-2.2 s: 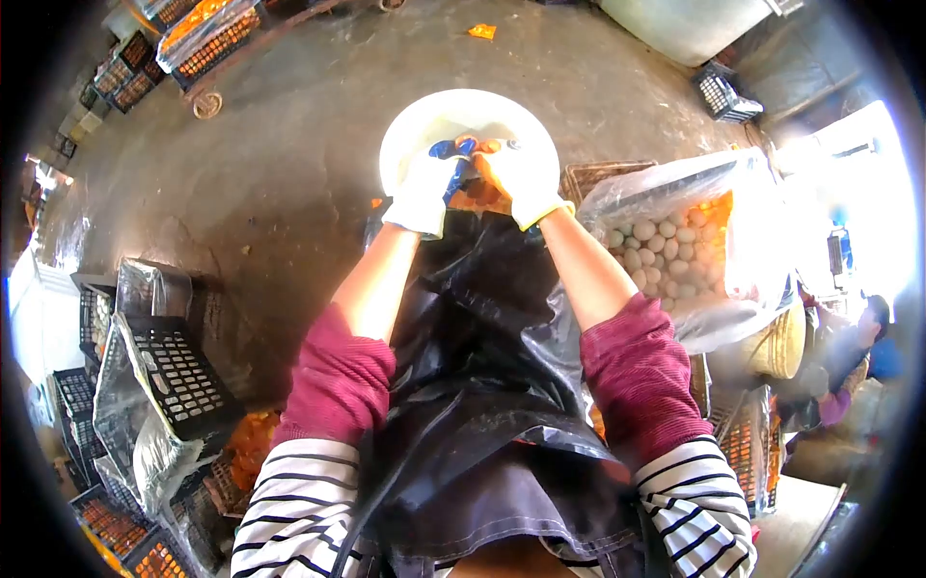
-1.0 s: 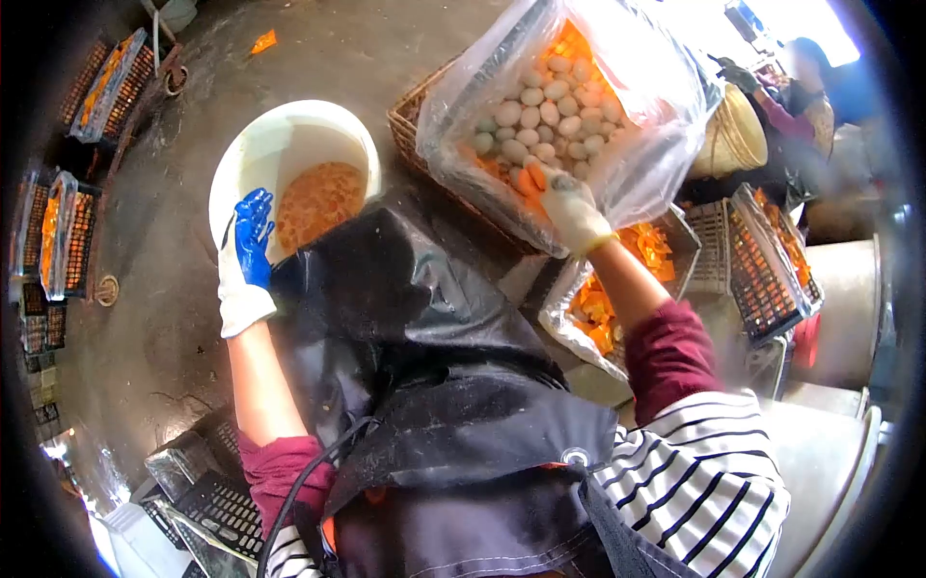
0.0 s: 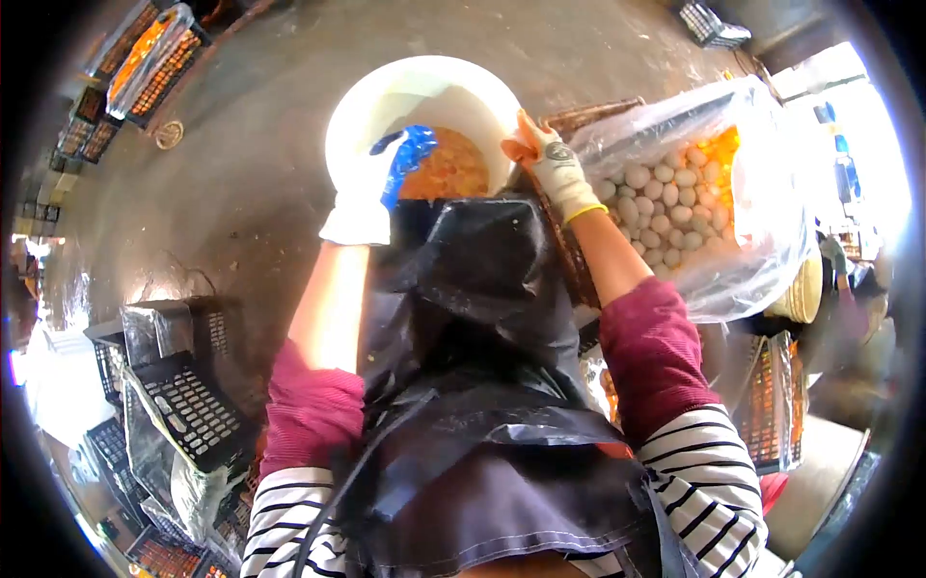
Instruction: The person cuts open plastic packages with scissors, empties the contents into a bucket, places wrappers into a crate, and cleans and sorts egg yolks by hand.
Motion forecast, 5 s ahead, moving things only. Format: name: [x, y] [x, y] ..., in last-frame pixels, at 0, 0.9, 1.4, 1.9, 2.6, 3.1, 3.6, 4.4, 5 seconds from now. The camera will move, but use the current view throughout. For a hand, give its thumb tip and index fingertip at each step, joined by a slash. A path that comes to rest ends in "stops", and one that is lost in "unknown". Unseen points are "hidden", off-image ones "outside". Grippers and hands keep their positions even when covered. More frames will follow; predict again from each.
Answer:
pale duck egg: [518, 140] [401, 129] [395, 140] [394, 124] [663, 352] hidden hidden hidden hidden
pale duck egg: hidden hidden hidden hidden hidden hidden hidden [487, 118] [424, 134]
left hand: [409, 140]/[414, 128] [411, 133]/[402, 122] [387, 130]/[400, 126] [399, 126]/[410, 119] [375, 122]/[394, 120] [372, 126]/[403, 118] [390, 126]/[418, 128] [425, 136]/[425, 118] [430, 144]/[433, 127]
right hand: [512, 145]/[521, 130] [394, 144]/[399, 109] [398, 131]/[400, 118] [388, 115]/[400, 104] [671, 338]/[661, 340] [634, 224]/[639, 216] [624, 228]/[625, 213] [476, 130]/[482, 104] [418, 172]/[409, 123]

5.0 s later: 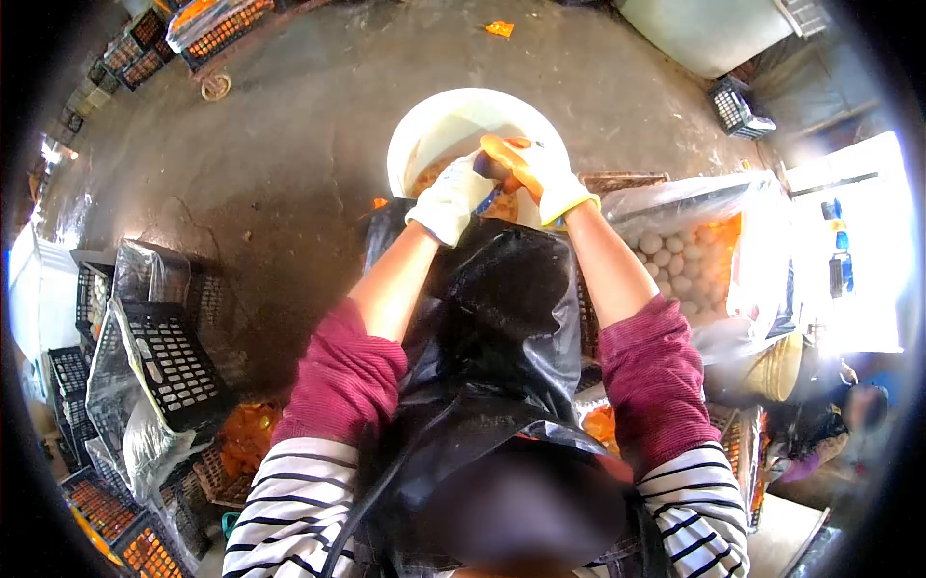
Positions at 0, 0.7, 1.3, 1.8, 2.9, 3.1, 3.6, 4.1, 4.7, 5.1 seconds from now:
pale duck egg: [493, 162] [508, 151] [557, 164] [520, 147] hidden hidden hidden hidden hidden hidden
pale duck egg: hidden hidden hidden hidden hidden hidden [599, 173] [545, 163] [527, 153] [504, 142]
left hand: [494, 172]/[498, 158] [495, 161]/[496, 141] [489, 157]/[495, 148] [462, 141]/[474, 144] [479, 152]/[488, 153] [486, 156]/[493, 157] [489, 158]/[497, 160] [487, 154]/[497, 152] [477, 147]/[489, 144] [487, 142]/[497, 143]
right hand: [485, 193]/[485, 148] [521, 138]/[516, 130] [553, 151]/[559, 160] [532, 129]/[519, 138] [628, 306]/[630, 298] [634, 326]/[631, 315] [599, 183]/[600, 168] [556, 154]/[548, 155] [532, 132]/[526, 139] [513, 121]/[505, 123]

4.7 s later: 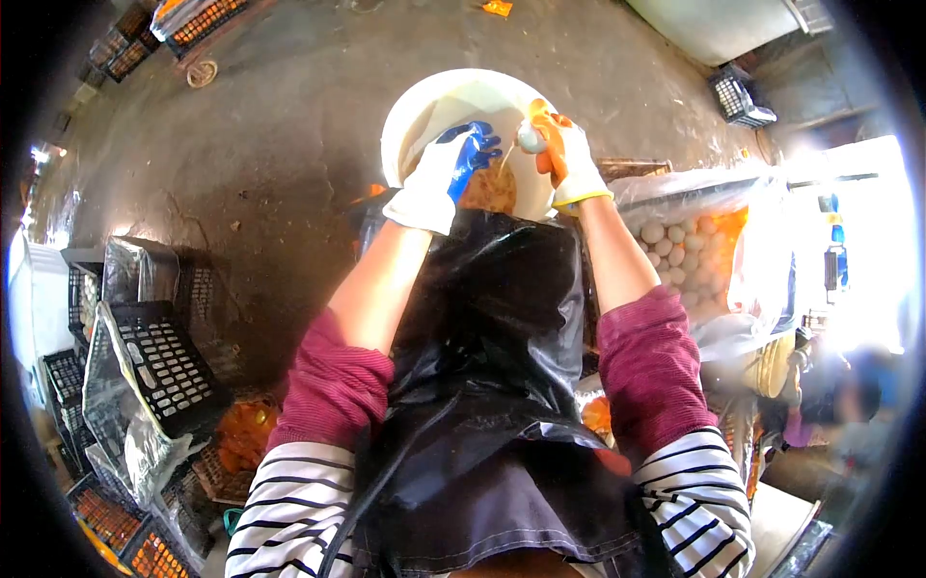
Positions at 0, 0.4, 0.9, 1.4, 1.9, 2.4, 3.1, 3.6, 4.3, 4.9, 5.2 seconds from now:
pale duck egg: [531, 139] [507, 127] [470, 122] [641, 330] hidden hidden hidden hidden hidden hidden hidden
pale duck egg: hidden hidden hidden hidden hidden hidden [577, 167] [495, 150] [483, 148] [478, 149] [531, 152]
left hand: [478, 132]/[490, 130] [489, 128]/[500, 128] [468, 131]/[469, 113] [452, 117]/[466, 107] [473, 135]/[485, 128] [501, 147]/[500, 141] [489, 139]/[496, 138] [494, 149]/[491, 134] [481, 139]/[481, 145] [461, 112]/[476, 122] [480, 125]/[499, 134]
right hand: [537, 117]/[529, 124] [517, 106]/[508, 107] [494, 131]/[497, 115] [657, 338]/[647, 321] [639, 326]/[641, 321] [640, 269]/[642, 265] [581, 170]/[582, 160] [504, 134]/[500, 131] [491, 126]/[485, 127] [472, 141]/[473, 133] [532, 154]/[525, 143]

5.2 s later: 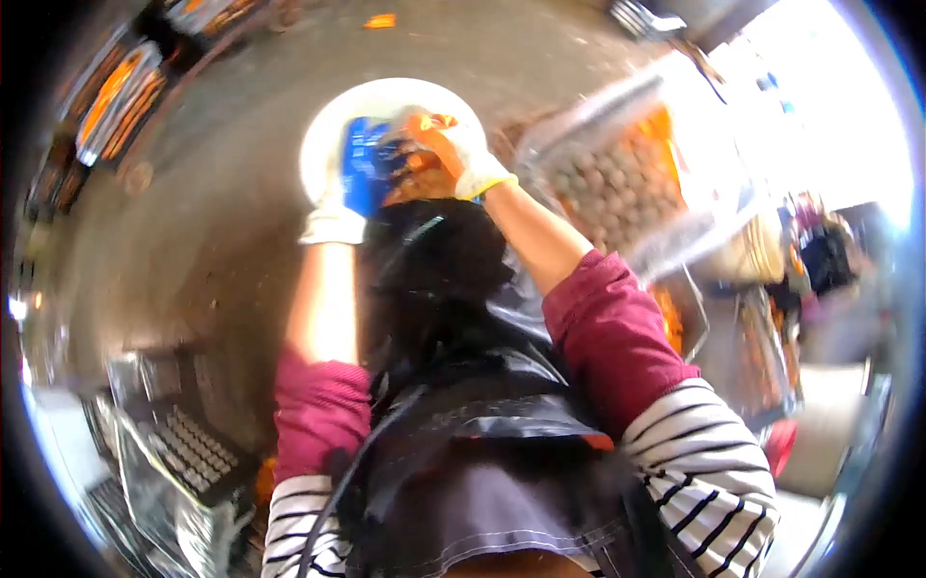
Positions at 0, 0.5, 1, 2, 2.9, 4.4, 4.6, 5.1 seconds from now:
pale duck egg: hidden hidden hidden hidden [500, 117] [386, 147] [388, 150] [426, 129]
left hand: [369, 129]/[392, 130] [342, 129]/[370, 129] [353, 134]/[380, 132] [362, 131]/[384, 131] [367, 132]/[388, 132] [379, 146]/[384, 143] [383, 146]/[384, 137] [352, 132]/[359, 128]
right hand: [421, 134]/[415, 128] [642, 340]/[643, 343] [615, 182]/[617, 176] [592, 218]/[589, 202] [504, 119]/[500, 112] [388, 138]/[383, 143] [380, 133]/[373, 135] [423, 114]/[401, 127]

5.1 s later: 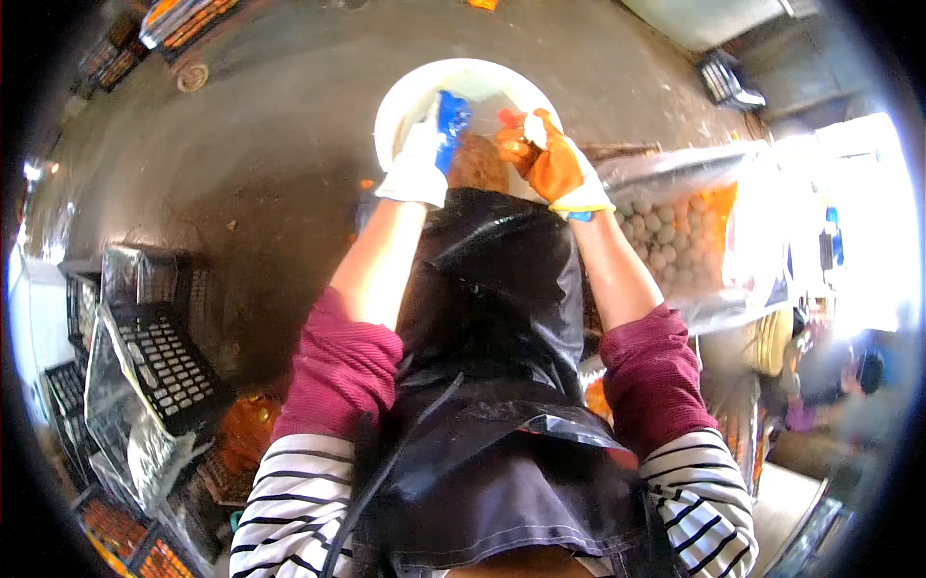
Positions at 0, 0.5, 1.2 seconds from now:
pale duck egg: [532, 131] [663, 222] [718, 280]
right hand: [535, 116]/[507, 119] [662, 220]/[648, 214] [726, 270]/[716, 261]

